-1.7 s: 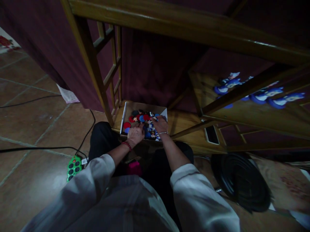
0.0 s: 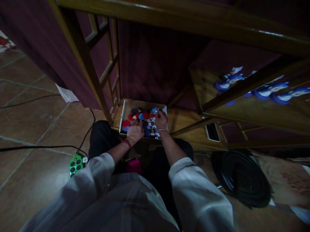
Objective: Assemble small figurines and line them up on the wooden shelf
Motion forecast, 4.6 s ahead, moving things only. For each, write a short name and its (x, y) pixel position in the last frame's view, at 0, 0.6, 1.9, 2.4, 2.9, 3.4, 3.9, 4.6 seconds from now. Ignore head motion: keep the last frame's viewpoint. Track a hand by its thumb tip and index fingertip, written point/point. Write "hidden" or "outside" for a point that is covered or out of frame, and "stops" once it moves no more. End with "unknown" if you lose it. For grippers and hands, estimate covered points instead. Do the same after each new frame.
small figurine with light blue hat: (155, 111) (149, 115) stops
left hand: (141, 128)/(143, 122) (141, 127)/(142, 122) (134, 122)/(136, 118) (136, 124)/(138, 121) stops
right hand: (156, 113)/(155, 110) (152, 117)/(150, 113) (146, 129)/(144, 125) (145, 127)/(143, 124) (149, 124)/(146, 121) (151, 126)/(151, 121) (149, 125)/(149, 122) (151, 123)/(151, 118)

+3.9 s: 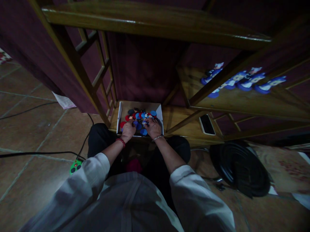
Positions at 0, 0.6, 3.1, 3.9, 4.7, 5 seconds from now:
right hand: (146, 124)/(145, 121) (147, 122)/(147, 117) (155, 128)/(152, 127) (156, 131)/(153, 130) (152, 133)/(151, 128) (152, 133)/(151, 128)

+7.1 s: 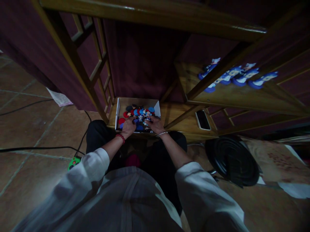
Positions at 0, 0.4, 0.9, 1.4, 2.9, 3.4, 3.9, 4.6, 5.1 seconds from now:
dark figurine with round purple base: hidden hidden hidden hidden hidden hidden (132, 124) (130, 119) (128, 117)
left hand: (133, 122)/(136, 118) (133, 122)/(136, 118) (134, 124)/(136, 118) (134, 124)/(136, 118) (134, 124)/(136, 118) (134, 124)/(136, 118) (133, 122)/(135, 118) (127, 120)/(129, 116) (126, 118)/(127, 115)
right hand: (146, 121)/(146, 119) (143, 122)/(144, 117) (152, 122)/(151, 117) (153, 125)/(152, 121) (157, 125)/(153, 120) (153, 123)/(148, 120) (142, 126)/(139, 124) (140, 126)/(138, 125) (140, 127)/(138, 126)

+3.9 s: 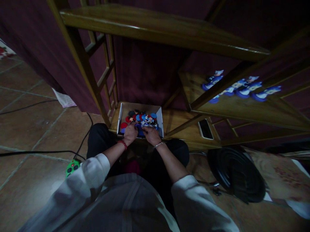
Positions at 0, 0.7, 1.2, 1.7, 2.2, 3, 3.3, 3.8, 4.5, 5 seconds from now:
dark figurine with round purple base: (134, 129) (132, 124) (130, 122) (135, 125) (136, 127) stops
left hand: (135, 128)/(137, 123) (129, 125)/(132, 121) (128, 123)/(129, 120) (132, 125)/(134, 121) (132, 127)/(136, 123) (125, 131)/(129, 130) (125, 132)/(128, 131) (129, 130)/(131, 129) (135, 129)/(136, 124) (134, 127)/(134, 125)
right hand: (144, 132)/(141, 129) (142, 132)/(140, 130) (141, 132)/(140, 131) (141, 131)/(139, 129) (139, 129)/(138, 127) (140, 129)/(139, 128) (139, 129)/(138, 128) (139, 129)/(138, 128) (139, 129)/(138, 127) (144, 127)/(142, 126)

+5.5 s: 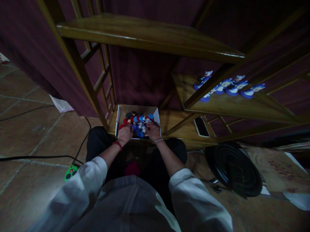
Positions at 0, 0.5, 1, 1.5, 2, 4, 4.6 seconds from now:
left hand: (132, 128)/(131, 126) (132, 129)/(131, 126) (132, 129)/(131, 127) (131, 130)/(132, 127) (131, 130)/(132, 127) (134, 128)/(135, 125) (139, 130)/(140, 126)

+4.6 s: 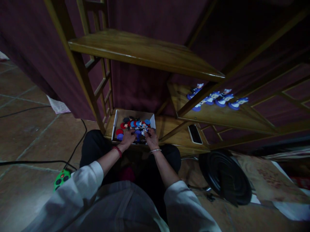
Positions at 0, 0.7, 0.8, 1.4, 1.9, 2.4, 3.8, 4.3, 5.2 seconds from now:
blue and white figurine: (144, 129) (140, 130) (139, 130) (138, 126) (138, 126) (137, 126) (138, 131) stops
left hand: (136, 135)/(137, 131) (135, 132)/(135, 132) (134, 132)/(135, 131) (132, 129)/(133, 129) stops
right hand: (145, 132)/(146, 129) (141, 131)/(142, 127) (141, 130)/(142, 127) (139, 128)/(141, 124) (139, 128)/(140, 123) (138, 128)/(139, 124) (139, 134)/(139, 129) (138, 135)/(138, 130) (138, 136)/(136, 132)

